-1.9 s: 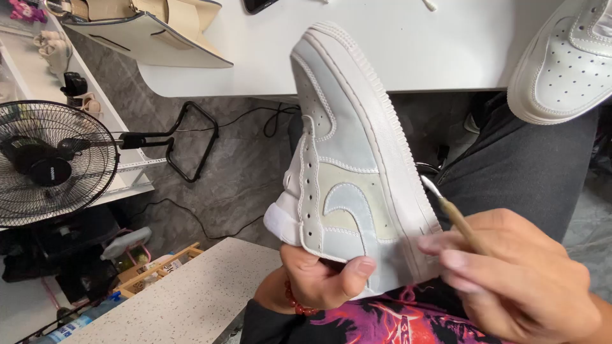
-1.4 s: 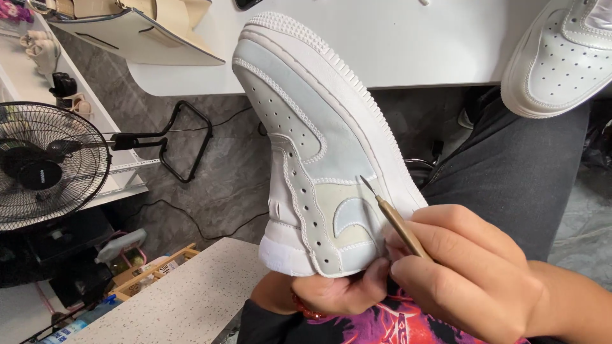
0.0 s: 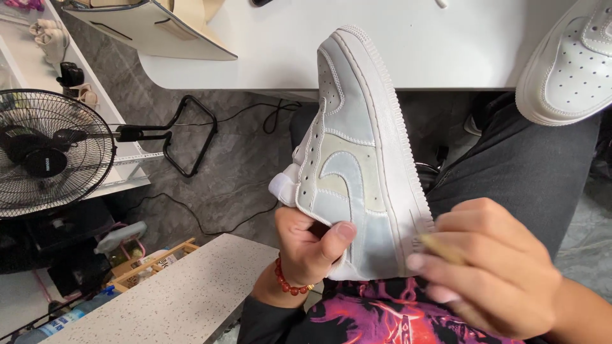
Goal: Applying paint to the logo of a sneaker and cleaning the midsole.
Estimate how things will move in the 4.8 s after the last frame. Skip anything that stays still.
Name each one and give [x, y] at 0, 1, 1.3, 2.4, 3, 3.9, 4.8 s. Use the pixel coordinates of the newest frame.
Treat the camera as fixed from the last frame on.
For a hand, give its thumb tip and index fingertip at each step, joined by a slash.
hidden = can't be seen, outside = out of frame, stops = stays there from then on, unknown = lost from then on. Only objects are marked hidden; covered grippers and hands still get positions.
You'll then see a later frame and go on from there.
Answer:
white sneaker with pale blue panels: [359, 162] [358, 161] [362, 164] [357, 164] [330, 144] [307, 168] [323, 201]
thin brown-handled detail tool: [445, 251] [419, 239] [415, 249] [408, 256] [382, 272] [481, 258] [464, 270]
left hand: [346, 224]/[350, 216] [345, 240]/[353, 216] [348, 239]/[358, 222] [348, 229]/[357, 209] [327, 182]/[335, 182] [321, 243]/[314, 191] [362, 294]/[309, 218]
right hand: [419, 280]/[422, 253] [430, 246]/[432, 219] [431, 261]/[431, 238] [422, 261]/[426, 244] [391, 267]/[402, 256] [400, 275]/[456, 224] [442, 255]/[446, 245]

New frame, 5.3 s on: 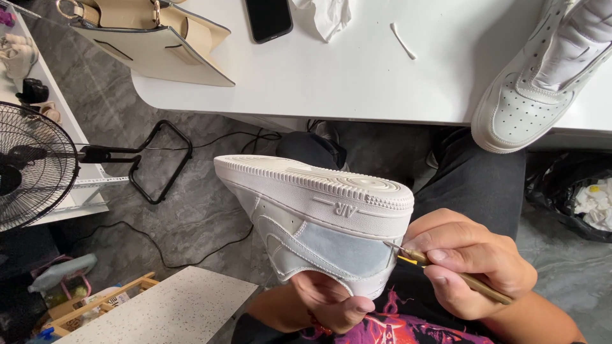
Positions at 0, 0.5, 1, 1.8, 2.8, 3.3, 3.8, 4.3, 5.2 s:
white sneaker with pale blue panels: [318, 218] [324, 220] [330, 220] [332, 217] [323, 206] [349, 151] [359, 137] [361, 143] [368, 144]
thin brown-handled detail tool: [451, 272] [460, 288] [457, 285] [477, 285] [496, 208] [423, 182] [434, 180] [439, 188] hidden
left hand: [365, 305]/[314, 239] [361, 315]/[317, 239] [363, 314]/[317, 239] [362, 314]/[298, 249] [372, 301]/[331, 221] [346, 249]/[347, 196] [368, 238]/[370, 220] [333, 255]/[326, 252] [326, 250]/[320, 236]
right hand: [431, 262]/[434, 249] [441, 270]/[444, 261] [442, 278]/[449, 263] [483, 305]/[468, 257] [467, 196]/[476, 190] [415, 211]/[409, 166] [410, 208]/[426, 170] [421, 216]/[431, 176] [441, 203]/[426, 170]

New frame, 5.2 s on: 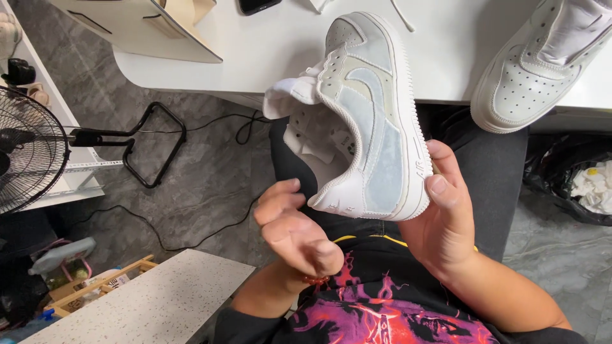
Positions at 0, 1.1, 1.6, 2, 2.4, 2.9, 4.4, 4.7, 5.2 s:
white sneaker with pale blue panels: [361, 119] [378, 215] [412, 136] [401, 71] [432, 0] [438, 26] [425, 84] stops
thin brown-handled detail tool: hidden [466, 246] [458, 187] [548, 86] [523, 43] [532, 66] [517, 123] [519, 117] [518, 122]
left hand: [319, 231]/[313, 216] [363, 217]/[378, 172] [405, 192]/[376, 131] [358, 79]/[357, 25] [389, 16]/outside [406, 43]/outside [384, 100]/[378, 42] stops
right hand: [437, 179]/[422, 146] [433, 252]/[428, 247] [436, 177]/[436, 172] [519, 94]/[517, 82] [471, 60]/[495, 30] [474, 83]/[493, 52] [462, 130]/[476, 102] [461, 128]/[483, 100] [459, 132]/[476, 105]

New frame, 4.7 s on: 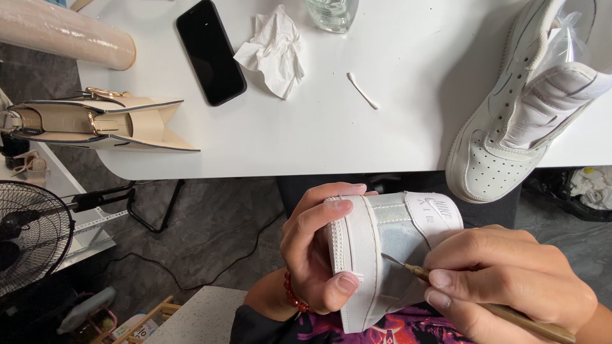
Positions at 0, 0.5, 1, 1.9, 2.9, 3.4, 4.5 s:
thin brown-handled detail tool: [478, 302] [480, 292] [483, 287] [486, 291] [490, 276] [489, 283] [491, 285]
right hand: [428, 294]/[443, 279] [428, 283]/[440, 266] [440, 269]/[455, 254] [439, 278]/[455, 274] [440, 271]/[458, 270] [441, 276]/[458, 277] [441, 279]/[458, 277]

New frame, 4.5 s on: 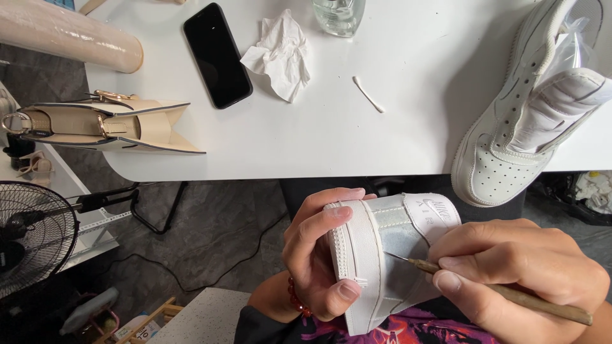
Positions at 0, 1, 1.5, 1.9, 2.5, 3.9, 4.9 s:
white sneaker with pale blue panels: [389, 253] [376, 215] [324, 180] [306, 147] [324, 138] [288, 190] [247, 144]
thin brown-handled detail tool: [492, 288] [471, 253] [451, 88] outside stops
white laceless sneaker with plastic stuffing: [534, 100] [534, 100] [534, 100] [534, 100] [584, 102] [468, 124] [478, 91]
left hand: [353, 279]/[338, 204] [402, 277]/[364, 257] [286, 199]/[246, 159] [231, 124]/[241, 97] [252, 117]/[266, 93] [218, 176]/[231, 145] [180, 169]/[177, 125]
right hand: [443, 281]/[460, 279] [400, 259]/[423, 265] [415, 177]/[433, 176] [441, 129]/[446, 100] [498, 180]/[593, 149] [468, 195]/[514, 151] [320, 95]/[311, 79]

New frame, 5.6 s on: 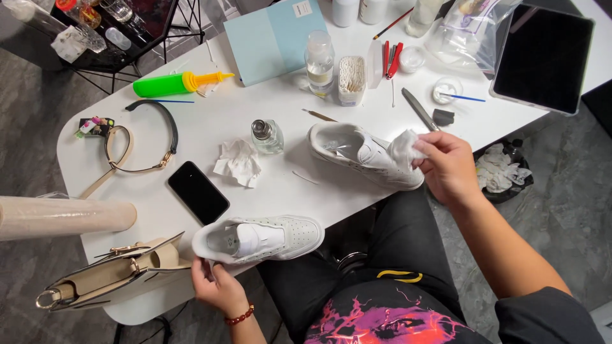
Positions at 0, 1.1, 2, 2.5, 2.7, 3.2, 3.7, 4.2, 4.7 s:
white wet wipe: [406, 150] [329, 236] [311, 254] [324, 244] [337, 251] [317, 246] [315, 250] stops
left hand: [214, 264]/[201, 251] [327, 237]/[322, 230] [284, 242]/[284, 244] [265, 241]/[259, 241] [294, 251]/[301, 235] [332, 252]/[325, 249] [291, 250]/[296, 251] [298, 260]/[298, 254] [293, 271]/[285, 264]
right hand: [419, 144]/[416, 140] [353, 240]/[347, 234] [352, 240]/[349, 242] [385, 213]/[384, 217] [385, 210]/[381, 212] [358, 231]/[347, 215] [352, 237]/[356, 227] [358, 242]/[351, 224] [366, 220]/[362, 214]

